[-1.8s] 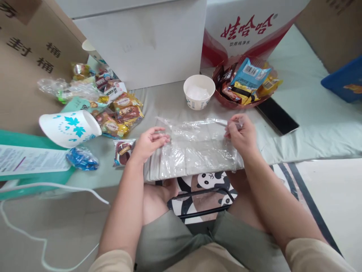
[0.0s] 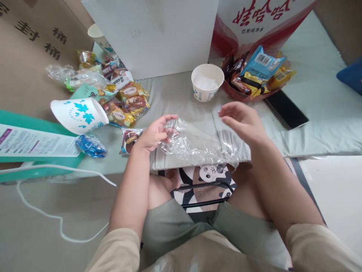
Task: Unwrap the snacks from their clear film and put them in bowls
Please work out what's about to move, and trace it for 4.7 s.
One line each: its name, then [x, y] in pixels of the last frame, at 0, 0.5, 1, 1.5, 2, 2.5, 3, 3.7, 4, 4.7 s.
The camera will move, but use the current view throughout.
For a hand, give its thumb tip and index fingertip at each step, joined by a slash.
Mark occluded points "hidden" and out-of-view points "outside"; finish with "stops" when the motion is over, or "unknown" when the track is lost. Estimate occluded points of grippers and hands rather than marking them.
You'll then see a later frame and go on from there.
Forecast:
clear plastic film: [198, 145] [200, 134] [202, 124] [197, 138] [197, 137] [198, 128] [199, 130] [201, 123] [196, 124] hidden
left hand: [169, 138]/[176, 118] [166, 115]/[163, 105] [197, 123]/[195, 120] [188, 127]/[186, 120] [190, 127]/[184, 120] [189, 126]/[189, 122] [186, 129]/[183, 126] [202, 127]/[200, 122] [194, 123]/[189, 121] [210, 89]/[214, 82]
right hand: [219, 121]/[219, 111] [208, 124]/[210, 125] [214, 116]/[216, 117] [209, 122]/[207, 119] [209, 125]/[209, 119] [205, 129]/[210, 127] [214, 123]/[212, 126] [205, 127]/[206, 124] [207, 123]/[206, 119] [218, 116]/[217, 117]

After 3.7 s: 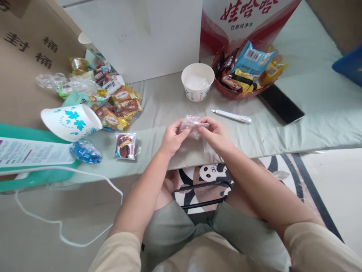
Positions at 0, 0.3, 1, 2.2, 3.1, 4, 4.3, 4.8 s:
chocolate pie snack packet: [126, 146] [126, 146] hidden [172, 128] [179, 126] [176, 124] [185, 129] [188, 130]
clear plastic film: [127, 146] [127, 146] hidden [172, 128] [179, 125] [176, 124] [185, 129] [188, 129]
white utility knife: [231, 116] [231, 116] [231, 116] [227, 115] [204, 123] [228, 115] [232, 115] [232, 115]
left hand: [194, 128]/[193, 124] [186, 125]/[182, 123] [203, 89]/[206, 82] [169, 121]/[173, 119] [182, 132]/[175, 115] [178, 132]/[169, 117] [175, 124]/[174, 126] [181, 126]/[179, 125]
right hand: [196, 128]/[198, 125] [198, 125]/[198, 120] [210, 117]/[209, 117] [228, 120]/[227, 111] [205, 127]/[201, 126] [231, 119]/[230, 115] [197, 132]/[194, 121] [195, 133]/[192, 119]

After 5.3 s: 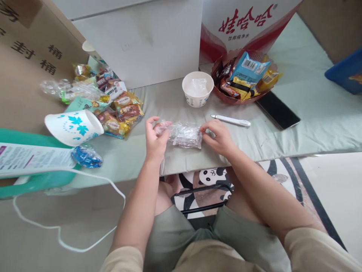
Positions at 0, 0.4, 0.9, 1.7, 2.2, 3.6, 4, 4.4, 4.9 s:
chocolate pie snack packet: [187, 137] [185, 137] [191, 120] [188, 124] [194, 124] [264, 87] stops
clear plastic film: [181, 134] [182, 135] [186, 120] [185, 136] [179, 142] [188, 128] [178, 142] [180, 155] [177, 145]
left hand: [170, 130]/[160, 120] [172, 132]/[170, 126] [149, 129]/[149, 129] [171, 139]/[165, 140] [159, 140]/[170, 128] [162, 119]/[160, 122] [144, 131]/[139, 133] [158, 136]/[156, 136] [144, 136]/[142, 138]
right hand: [204, 133]/[198, 134] [202, 136]/[194, 135] [235, 122]/[228, 118] [200, 145]/[201, 150] [196, 133]/[191, 120] [186, 168]/[182, 145] [192, 170]/[190, 170] [206, 180]/[205, 182] [212, 164]/[216, 167]

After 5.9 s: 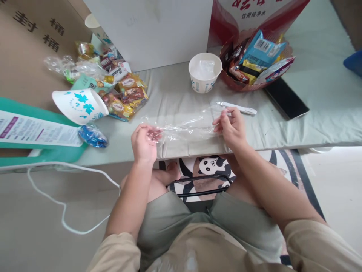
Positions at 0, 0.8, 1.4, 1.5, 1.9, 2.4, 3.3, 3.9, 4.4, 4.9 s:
clear plastic film: [186, 128] [180, 139] [181, 139] [181, 140] [183, 140] [181, 139] [194, 122] [198, 118] [200, 141] [198, 127]
left hand: [150, 128]/[149, 131] [152, 134]/[151, 140] [151, 144]/[144, 141] [149, 139]/[140, 136] [152, 142]/[150, 130] [151, 126]/[148, 114] [181, 113]/[185, 120] [187, 130]/[188, 123] [198, 137]/[199, 129] [198, 128]/[195, 124]
right hand: [220, 111]/[222, 114] [203, 121]/[208, 118] [211, 124]/[212, 115] [210, 123]/[212, 114] [213, 128]/[210, 110] [192, 137]/[192, 138] [197, 119]/[202, 116] [202, 130]/[199, 122] [208, 127]/[207, 135] [201, 129]/[205, 131]

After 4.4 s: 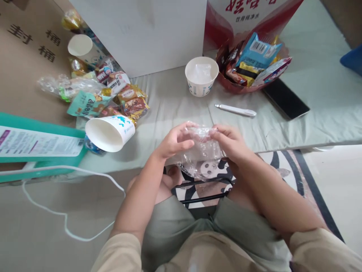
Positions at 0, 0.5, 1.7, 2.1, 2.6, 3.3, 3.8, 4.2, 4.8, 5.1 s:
clear plastic film: [200, 147] [197, 133] [189, 133] hidden hidden hidden hidden hidden hidden hidden
paper bowl with teal leaf print: [110, 132] [110, 132] [110, 132] [110, 132] [110, 132] [135, 72] [343, 78] [357, 90] [342, 94] [336, 95]
brown and gold snack packet: [135, 107] [135, 107] [135, 107] [135, 107] [135, 107] [135, 107] [135, 107] [135, 107] [133, 109] [151, 105]
clear plastic film: hidden hidden hidden hidden hidden [139, 109] [139, 109] [139, 109] [136, 109] [154, 105]
left hand: [198, 144]/[198, 134] [197, 133]/[194, 129] [191, 134]/[189, 130] [178, 128]/[176, 131] [177, 130]/[176, 133] [181, 131]/[178, 134] [182, 131]/[181, 133] [188, 130]/[186, 132] unknown
right hand: [207, 133]/[207, 140] [200, 134]/[204, 136] [189, 133]/[195, 128] [206, 67]/[202, 69] [155, 43]/[158, 56] [148, 82]/[150, 89] [337, 99]/[334, 100] [215, 114]/[210, 102] [136, 112]/[124, 109] [157, 114]/[145, 100]

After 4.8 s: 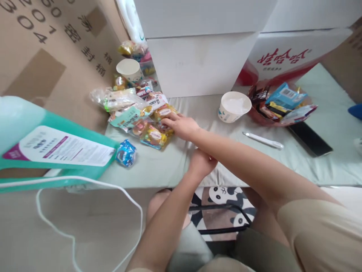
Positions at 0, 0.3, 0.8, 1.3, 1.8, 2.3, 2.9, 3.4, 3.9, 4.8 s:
white utility knife: [263, 140] [263, 140] [264, 139] [246, 146] [243, 149] [266, 144] stops
brown and gold snack packet: [168, 125] [192, 125] [226, 141] [213, 142] [213, 145] [217, 148] [223, 149] [221, 153] [222, 151] [210, 148]
clear plastic film: [168, 125] [191, 125] [225, 142] [213, 142] [213, 144] [216, 145] [226, 156] [224, 154] [222, 151] [217, 153]
right hand: [173, 129]/[160, 125] [199, 134]/[190, 121] [254, 142]/[249, 135] [252, 147]/[242, 143] [246, 149]/[239, 148] [228, 157]/[224, 145] [236, 164]/[233, 156] [251, 163]/[250, 167] [243, 166]/[240, 151] [239, 154]/[231, 154]

